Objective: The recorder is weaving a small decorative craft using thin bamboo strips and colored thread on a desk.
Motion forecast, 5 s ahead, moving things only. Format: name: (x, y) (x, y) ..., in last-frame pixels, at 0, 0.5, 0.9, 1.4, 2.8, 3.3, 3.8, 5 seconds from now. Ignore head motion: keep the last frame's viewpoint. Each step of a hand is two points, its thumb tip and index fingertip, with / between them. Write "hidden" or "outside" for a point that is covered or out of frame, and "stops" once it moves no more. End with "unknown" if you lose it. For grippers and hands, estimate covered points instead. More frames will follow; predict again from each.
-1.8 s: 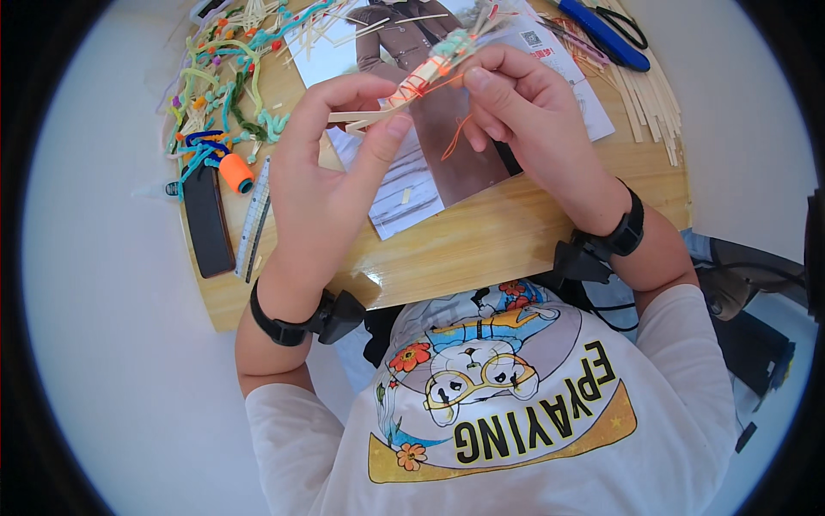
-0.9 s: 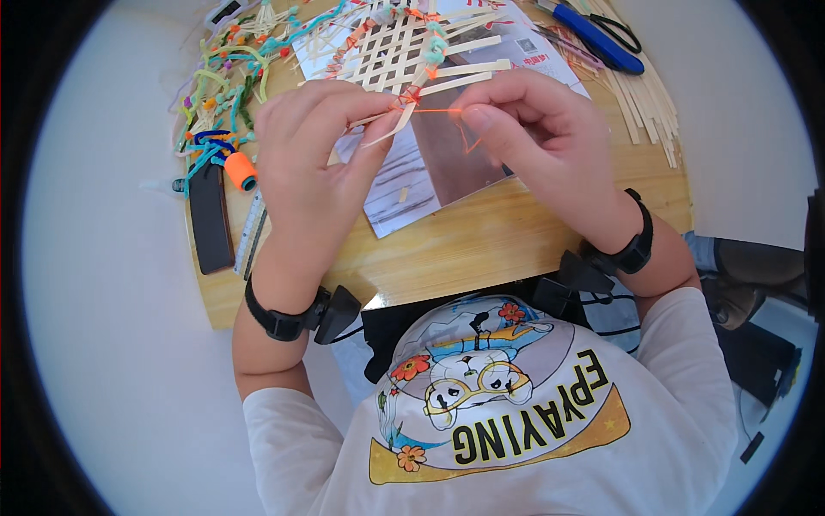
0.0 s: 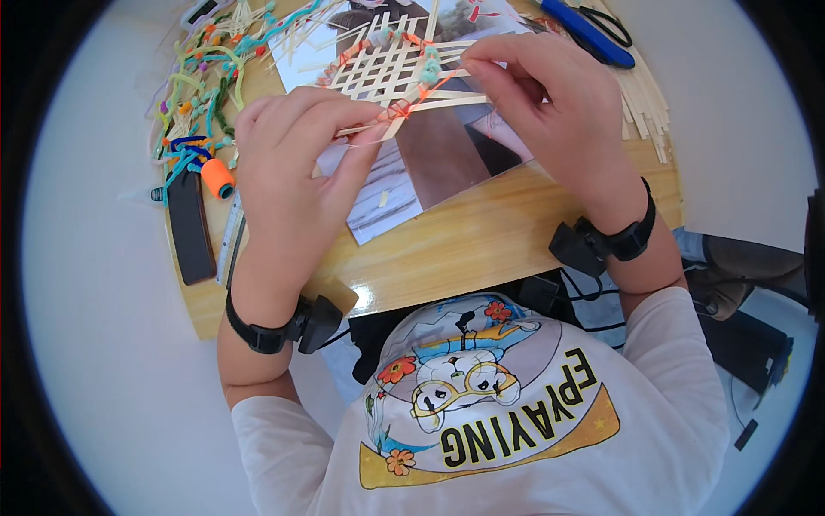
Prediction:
woven bamboo strip craft: (384, 70) (366, 54) (413, 75) (413, 96) (339, 54) (360, 60) (373, 58) (315, 53)
orange thread: (441, 81) (440, 76) (413, 112) (402, 108) (436, 81) (429, 70) (364, 62) (372, 77)
left hand: (372, 129)/(368, 120) (358, 126)/(348, 114) (364, 132)/(350, 107) (354, 111)/(360, 85) (269, 63)/(295, 61) (302, 75)/(312, 64) (331, 91)/(327, 74) (365, 120)/(358, 91)
right hand: (476, 75)/(482, 61) (492, 93)/(501, 81) (445, 137)/(437, 121) (447, 151)/(427, 141) (583, 184)/(553, 184) (467, 89)/(451, 83) (382, 74)/(374, 65) (387, 75)/(378, 82)

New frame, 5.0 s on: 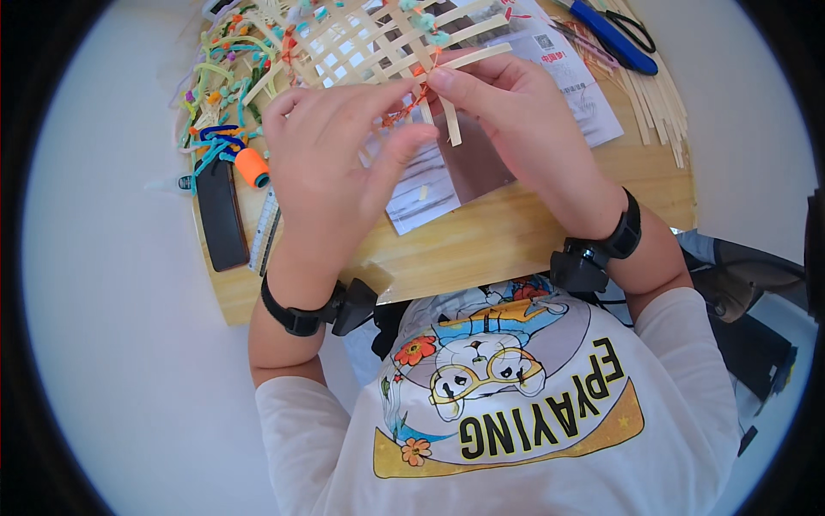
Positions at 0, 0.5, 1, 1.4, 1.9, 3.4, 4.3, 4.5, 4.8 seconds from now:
woven bamboo strip craft: (361, 52) (349, 63) (380, 90) (381, 153) (381, 143) (382, 128) (411, 96) (392, 88) (402, 91)
orange thread: (420, 80) (405, 104) (356, 105) (396, 107) (401, 111) (468, 214) (468, 179) stops
left hand: (413, 121)/(410, 94) (394, 104)/(384, 97) (253, 95)/(273, 83) (332, 60)/(357, 52) (350, 163)/(357, 138) (400, 177)/(390, 174) (415, 137)/(397, 112) (444, 178)/(422, 108) (444, 177)/(434, 112)
right hand: (435, 80)/(423, 83) (418, 102)/(407, 96) (432, 93)/(432, 100) (491, 84)/(474, 74) (420, 119)/(404, 128) (537, 282)/(529, 270) (487, 107)/(471, 96) stops

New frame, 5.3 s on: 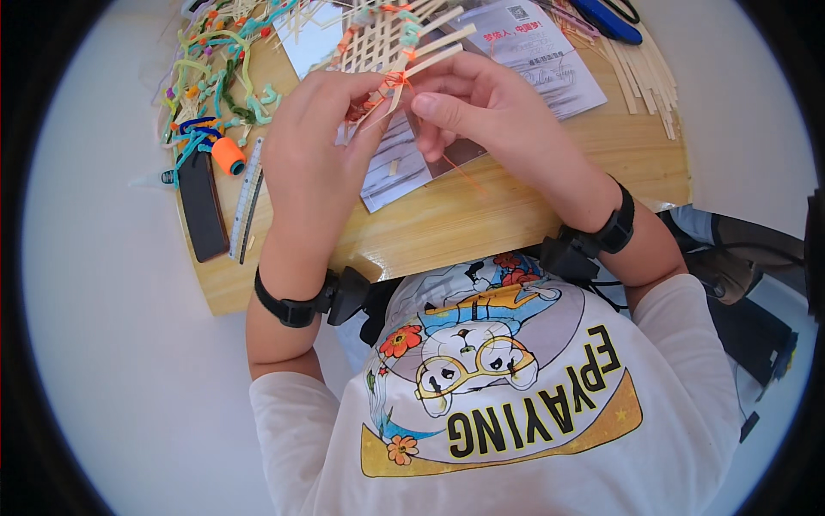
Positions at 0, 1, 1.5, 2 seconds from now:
woven bamboo strip craft: (376, 49) (384, 44) (444, 79) (452, 78)
orange thread: (441, 152) (444, 69) (421, 107) (423, 111)
left hand: (387, 102)/(373, 84) (364, 99)/(355, 82) (412, 124)/(403, 75) (418, 135)/(406, 90)
right hand: (420, 100)/(408, 90) (489, 90)/(493, 76) (443, 138)/(429, 124) (438, 145)/(434, 133)

